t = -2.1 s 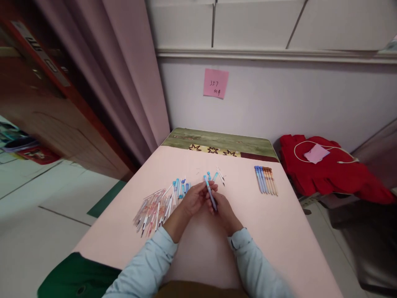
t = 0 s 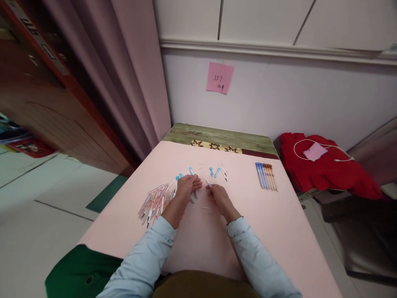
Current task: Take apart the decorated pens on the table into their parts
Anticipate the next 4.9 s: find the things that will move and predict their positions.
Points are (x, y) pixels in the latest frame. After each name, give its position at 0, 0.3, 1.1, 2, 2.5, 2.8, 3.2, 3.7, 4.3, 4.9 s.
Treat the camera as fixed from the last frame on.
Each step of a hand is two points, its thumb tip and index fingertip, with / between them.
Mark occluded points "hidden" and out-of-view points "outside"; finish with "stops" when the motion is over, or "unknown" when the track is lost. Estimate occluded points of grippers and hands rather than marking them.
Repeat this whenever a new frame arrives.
translucent blue pen grip: (209, 187) (215, 182) (230, 185) (220, 193) (209, 202) (210, 199) (210, 197) (217, 181) (227, 174) (216, 181)
white pen refill: (224, 175) (224, 175) (224, 175) (224, 175) (224, 175) (224, 175) (224, 175) (224, 175) (222, 168) (219, 168)
white pen refill: hidden hidden (205, 183) (214, 181) (214, 181) (214, 181) (214, 181) (213, 178) (218, 172) (222, 166)
left hand: (200, 174)/(198, 178) (198, 180)/(196, 182) (203, 179)/(205, 180) (199, 191)/(202, 191) (198, 192)/(202, 192) (198, 190)/(201, 191) (198, 190)/(202, 191) (198, 191)/(202, 191) (190, 186)/(192, 185) (175, 184)/(176, 183)
right hand: (211, 186)/(208, 189) (215, 184)/(214, 183) (226, 183)/(225, 186) (220, 195)/(220, 195) (207, 204)/(208, 201) (208, 203)/(208, 201) (210, 197)/(211, 197) (216, 182)/(217, 183) (228, 174)/(229, 177) (223, 174)/(226, 173)

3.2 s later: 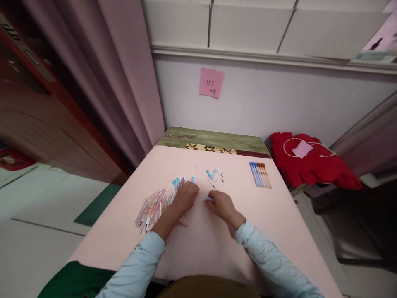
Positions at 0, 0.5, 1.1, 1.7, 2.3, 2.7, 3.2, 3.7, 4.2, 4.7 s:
translucent blue pen grip: (209, 199) (215, 182) (224, 174) (214, 182) (203, 191) (214, 182) (217, 172) hidden hidden hidden
white pen refill: (220, 176) (220, 176) (218, 170) (216, 169) (198, 183) (200, 195) (200, 195) (200, 195) hidden hidden
white pen refill: (211, 182) (210, 180) (215, 173) (219, 167) hidden hidden hidden (198, 196) hidden hidden
light blue pen cap: (214, 173) (214, 173) (214, 173) (214, 173) (214, 173) (214, 173) (214, 173) (205, 171) (190, 180) hidden
turquoise pen ornament: (208, 172) (208, 172) (208, 172) (208, 172) (208, 172) (208, 172) (208, 172) (204, 172) (188, 181) hidden
left hand: (196, 192)/(200, 193) (197, 194)/(201, 193) (188, 189)/(191, 188) (173, 188)/(174, 187) (179, 190)/(181, 188) (197, 193)/(203, 188) (197, 195)/(196, 195) (194, 193)/(197, 191) (174, 183)/(179, 180) (196, 185)/(198, 185)
right hand: (209, 199)/(210, 199) (213, 183)/(215, 185) (225, 175)/(226, 178) (220, 176)/(223, 174) (204, 192)/(206, 193) (217, 182)/(215, 184) (218, 173)/(219, 172) (207, 173)/(207, 170) (193, 183)/(193, 179) (205, 206)/(207, 192)

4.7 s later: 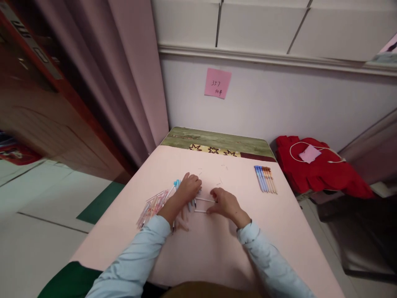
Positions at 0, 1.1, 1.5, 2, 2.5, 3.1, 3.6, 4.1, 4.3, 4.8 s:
periwinkle pen: (259, 179) (259, 179) (259, 179) (259, 179) (257, 172) (236, 175) (215, 193) (217, 195) (216, 189) (209, 185)
purple pen ornament: hidden hidden hidden hidden hidden (235, 165) (210, 181) (196, 175) stops
left hand: (200, 187)/(201, 187) (204, 171)/(208, 169) (203, 162)/(205, 161) (212, 173)/(216, 175) (213, 182)/(215, 177) (224, 179)/(225, 183) (215, 180)/(217, 183) (193, 180)/(194, 180) (203, 178)/(203, 180) (211, 182)/(215, 184)
right hand: (208, 210)/(210, 195) (217, 175)/(217, 172) (227, 164)/(225, 163) (221, 173)/(216, 174) (259, 178)/(264, 179) (243, 185)/(243, 188) (220, 204)/(221, 213) (220, 202)/(219, 210) (219, 196)/(214, 201) (213, 187)/(213, 195)

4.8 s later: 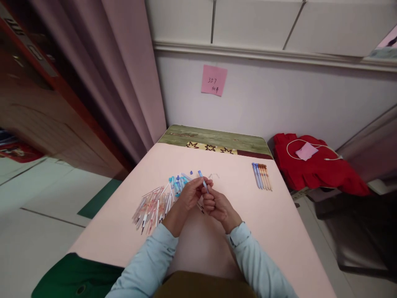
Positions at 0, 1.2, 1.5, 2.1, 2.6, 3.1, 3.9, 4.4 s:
periwinkle pen: (203, 182) (206, 184) (206, 184) (207, 187) (215, 180) (211, 175) (202, 166) (210, 166)
translucent periwinkle pen grip: hidden hidden hidden hidden hidden (225, 186) (232, 179) (228, 186)
left hand: (204, 179)/(208, 180) (207, 181)/(210, 182) (208, 183)/(211, 186) (209, 181)/(209, 185) (217, 175)/(216, 179) (215, 172)/(213, 175) (206, 169)/(205, 171) (213, 172)/(212, 172)

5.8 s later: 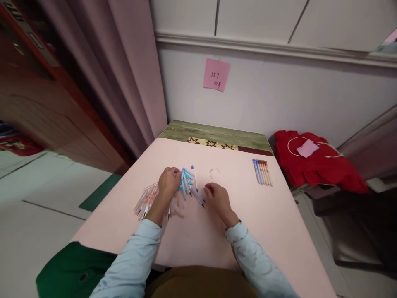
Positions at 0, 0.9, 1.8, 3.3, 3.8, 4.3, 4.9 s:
periwinkle pen: (256, 171) (256, 171) (256, 171) (257, 166) (210, 181) (215, 181) (221, 179)
purple pen ornament: hidden hidden hidden (256, 159) (202, 169) hidden hidden
left hand: (179, 173)/(180, 174) (194, 177)/(193, 179) (195, 175)/(195, 176) (218, 177)/(218, 180) (209, 169)/(211, 170) (209, 167)/(212, 170) (207, 172)/(204, 173)
right hand: (207, 189)/(206, 188) (260, 176)/(261, 179) (214, 185)/(215, 186) (260, 176)/(262, 176) (218, 190)/(218, 194) (219, 189)/(217, 195) (224, 184)/(219, 190)

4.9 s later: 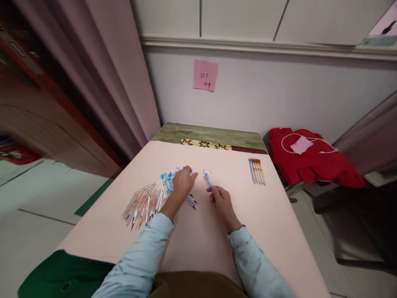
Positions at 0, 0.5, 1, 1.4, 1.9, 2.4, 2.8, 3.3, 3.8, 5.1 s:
periwinkle pen: (209, 181) (208, 184) (208, 186) (210, 182) (208, 182) (211, 183) (208, 180) (208, 177) (202, 174) (209, 170)
translucent periwinkle pen grip: hidden hidden hidden hidden hidden hidden hidden hidden (219, 186) (235, 177)
left hand: (197, 174)/(195, 175) (209, 180)/(212, 181) (205, 176)/(204, 179) (209, 176)/(213, 177) (212, 179)/(215, 185) (212, 178)/(213, 180) (210, 176)/(210, 179) (211, 174)/(211, 176) (210, 177)/(208, 181) (208, 173)/(208, 173)
right hand: (213, 186)/(209, 192) (212, 184)/(209, 192) (213, 186)/(208, 196) (214, 184)/(211, 193) (212, 186)/(209, 195) (215, 183)/(209, 194) (214, 184)/(211, 193) (217, 182)/(214, 191) (218, 187)/(222, 189) (237, 176)/(235, 176)

